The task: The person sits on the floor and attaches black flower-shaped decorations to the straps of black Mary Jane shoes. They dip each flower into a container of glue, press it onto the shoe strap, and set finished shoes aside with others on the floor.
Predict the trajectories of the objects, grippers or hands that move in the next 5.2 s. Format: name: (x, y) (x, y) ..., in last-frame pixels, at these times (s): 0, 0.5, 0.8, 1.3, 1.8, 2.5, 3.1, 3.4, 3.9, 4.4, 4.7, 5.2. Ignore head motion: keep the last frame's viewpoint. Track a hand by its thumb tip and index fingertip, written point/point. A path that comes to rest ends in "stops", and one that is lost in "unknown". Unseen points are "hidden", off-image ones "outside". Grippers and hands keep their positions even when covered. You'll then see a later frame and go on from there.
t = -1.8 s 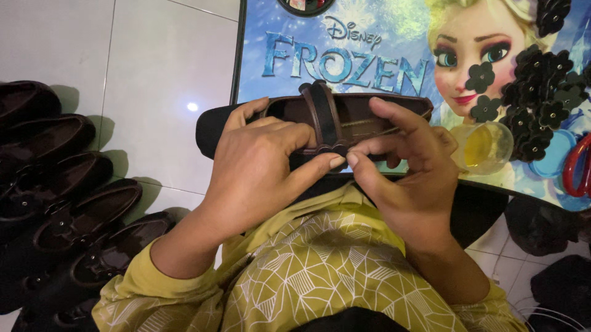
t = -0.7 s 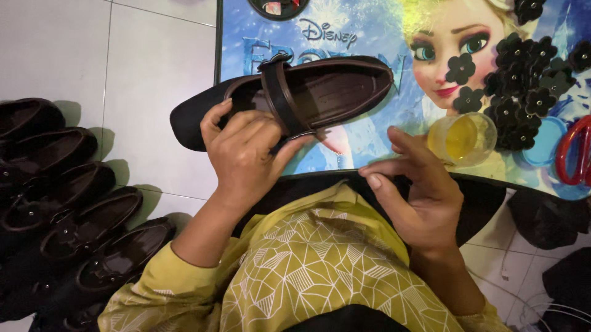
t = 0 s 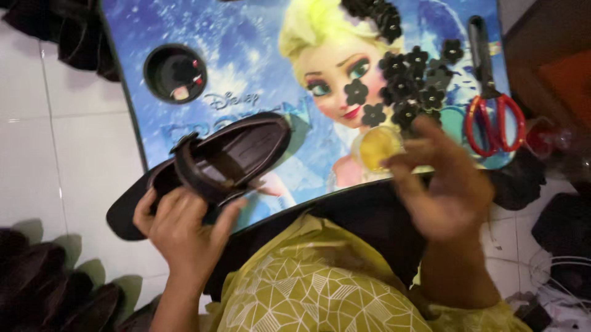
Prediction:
black flower decoration: hidden hidden hidden hidden hidden hidden (444, 118) (376, 216) (351, 212) (342, 201) (354, 199) (360, 205)
bunch of black flower decorations: (385, 20) (402, 21) (393, 31) (388, 88) hidden hidden hidden hidden hidden hidden hidden hidden
left hand: (239, 201)/(213, 204) (245, 196)/(229, 196) (245, 193)/(227, 196) (242, 189)/(226, 191) (242, 187)/(225, 194) (329, 213)/(312, 212) (369, 210)/(361, 190) (360, 222)/(359, 210) (348, 216)/(351, 204) (338, 208)/(331, 178) (346, 208)/(335, 167) (345, 219)/(332, 169)
right hand: (392, 173)/(421, 129) (411, 38)/outside (387, 46)/outside (404, 85)/(406, 6) (385, 79)/(393, 9) (391, 97)/(395, 38) (443, 112)/(506, 50) (399, 211)/(424, 161) (378, 186)/(397, 157) (389, 195)/(412, 179) (404, 217)/(412, 201) (383, 222)/(367, 211)

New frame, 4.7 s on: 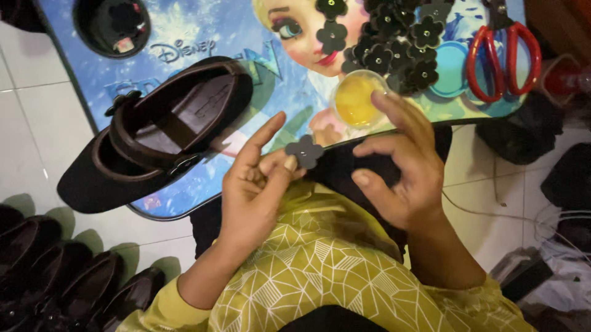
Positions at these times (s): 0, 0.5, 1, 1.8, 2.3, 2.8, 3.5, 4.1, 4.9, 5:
black Mary Jane shoe with flowers on its strap: (157, 134) (157, 134) (157, 134) (157, 134) (157, 134) (143, 135) (141, 132) (138, 135) (141, 139) (141, 139)
black flower decoration: (186, 164) (186, 164) (186, 164) (186, 164) (186, 164) (176, 160) (160, 154) (162, 155) (172, 160) (172, 160)
black flower decoration: (304, 151) (311, 157) (304, 160) (287, 177) (238, 211) (138, 156) (113, 137) (117, 140) (131, 146) (130, 147)
left hand: (293, 162)/(282, 116) (292, 173)/(277, 118) (285, 176)/(267, 122) (259, 194)/(244, 137) (200, 226)/(197, 160) (77, 180)/(33, 136) (69, 158)/outside (84, 159)/outside (104, 167)/(12, 97) (102, 167)/(8, 96)
right hand: (355, 168)/(364, 149) (336, 175)/(313, 163) (338, 173)/(316, 159) (324, 180)/(299, 166) (235, 200)/(217, 176) (132, 158)/(81, 88) (100, 135)/(35, 74) (104, 141)/(46, 81) (122, 150)/(68, 91) (122, 148)/(69, 92)

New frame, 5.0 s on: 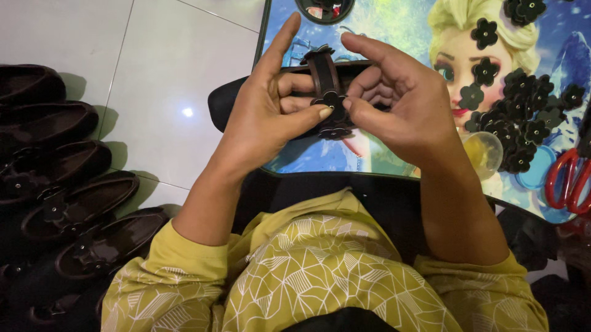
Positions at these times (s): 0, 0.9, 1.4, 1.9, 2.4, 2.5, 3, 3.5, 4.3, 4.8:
black Mary Jane shoe with flowers on its strap: (310, 101) (312, 103) (320, 109) (343, 111) (348, 113) stops
black flower decoration: (335, 133) (337, 136) (338, 142) (360, 145) stops
black flower decoration: (331, 106) (327, 114) (330, 120) (355, 125) (348, 127) stops
black flower decoration: (485, 33) (485, 33) (485, 33) (504, 42) (508, 144) (460, 184) (407, 189) (400, 188) (427, 198) (426, 199)
left hand: (324, 112)/(292, 15) (333, 121)/(311, 33) (342, 119)/(331, 61) (367, 126)/(361, 68) (412, 156)/(406, 91) (439, 201)/(457, 146) (443, 200)/(445, 188) (435, 199)/(439, 162) (454, 208)/(458, 164) (444, 205)/(452, 155)
right hand: (348, 106)/(348, 41) (355, 111)/(373, 35) (590, 72)/outside (530, 57)/outside (568, 162)/outside (526, 204)/(576, 144) (503, 197)/(537, 182) (496, 195)/(524, 183) (486, 225)/(489, 203) (473, 222)/(474, 203)

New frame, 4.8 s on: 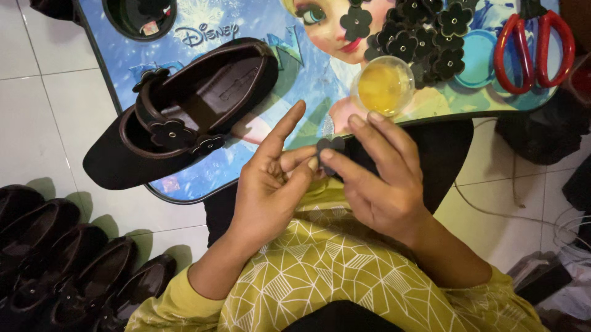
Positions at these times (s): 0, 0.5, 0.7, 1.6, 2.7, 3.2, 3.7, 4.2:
black Mary Jane shoe with flowers on its strap: (181, 114) (181, 114) (181, 114) (159, 113) (155, 145) (172, 140) (173, 140) (178, 138)
black flower decoration: (209, 144) (209, 144) (209, 144) (178, 146) hidden hidden hidden hidden
black flower decoration: (172, 135) (172, 135) (172, 135) (149, 131) hidden hidden hidden hidden
black flower decoration: (331, 154) (328, 154) (325, 162) (239, 118) (212, 152) (203, 148) stops
left hand: (310, 165)/(298, 107) (307, 163)/(290, 105) (302, 170)/(288, 112) (62, 149)/(33, 118) (101, 172)/(60, 120) (160, 175)/(84, 119) (159, 168)/(90, 116) (158, 165)/(105, 119)
right hand: (352, 167)/(331, 151) (348, 172)/(328, 159) (361, 164)/(341, 148) (227, 128)/(221, 29) (180, 154)/(181, 72) (185, 153)/(193, 73) (190, 152)/(193, 75) (193, 154)/(190, 80)

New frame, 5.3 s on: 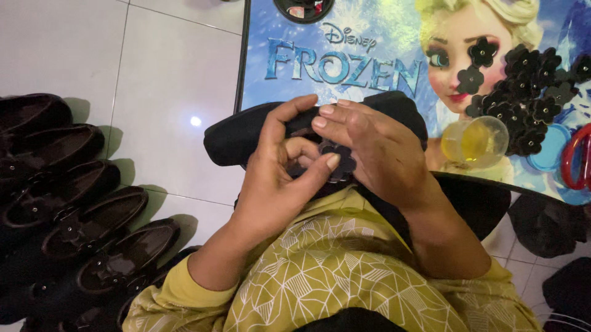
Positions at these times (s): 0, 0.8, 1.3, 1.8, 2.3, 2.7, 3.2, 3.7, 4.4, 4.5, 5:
black Mary Jane shoe with flowers on its strap: (314, 132) (324, 110) (323, 105) (323, 111) (360, 95) (356, 94) (362, 82) (257, 124) outside outside outside
black flower decoration: hidden hidden (328, 123) (331, 133) (341, 112) (350, 95) (360, 74) (249, 167) outside outside outside
black flower decoration: (336, 162) (341, 90) (337, 79) (342, 88) (404, 81) (402, 74) (400, 65) (265, 123) outside outside hidden
left hand: (336, 160)/(312, 97) (330, 75)/(325, 53) (317, 58)/(325, 43) (296, 38)/(336, 39) (412, 36)/outside (356, 91)/(362, 40) (368, 122)/(299, 35) (138, 85)/(129, 47) outside outside outside
right hand: (341, 139)/(331, 113) (325, 134)/(406, 51) (315, 153)/(379, 43) (363, 163)/(468, 88) (424, 138)/(546, 98) (391, 80)/(442, 19) (388, 146)/(525, 73) (331, 148)/(392, 82) (261, 120)/(257, 65) (256, 122)/(250, 72) (242, 146)/(230, 114)

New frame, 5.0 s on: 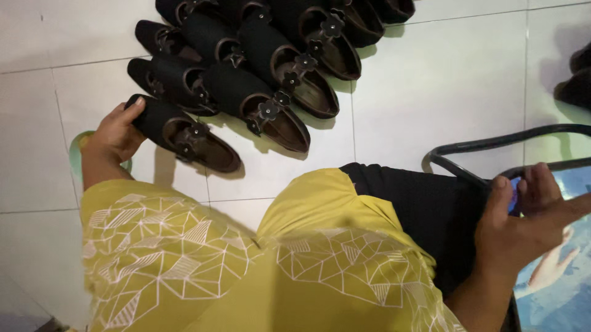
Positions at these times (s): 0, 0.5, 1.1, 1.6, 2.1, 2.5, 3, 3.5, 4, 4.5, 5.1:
black Mary Jane shoe with flowers on its strap: (183, 135) (174, 113) (120, 103) (124, 98) hidden hidden hidden hidden hidden hidden hidden
black flower decoration: (195, 134) (177, 107) hidden hidden hidden hidden hidden hidden hidden hidden hidden
plain black Mary Jane shoe: hidden hidden hidden hidden hidden outside outside outside (558, 49) outside outside
left hand: (160, 70)/(170, 71) (115, 36)/(134, 43) (37, 39)/(60, 57) (74, 114)/(80, 121) outside outside outside outside outside outside outside
right hand: (504, 190)/(590, 197) (492, 174)/(562, 168) (470, 159)/(493, 147) (468, 161)/(490, 147) (484, 191)/(578, 207) (526, 205)/(582, 208) (584, 225)/(553, 184) (520, 221)/(513, 201) (520, 214)/outside (546, 240)/outside outside

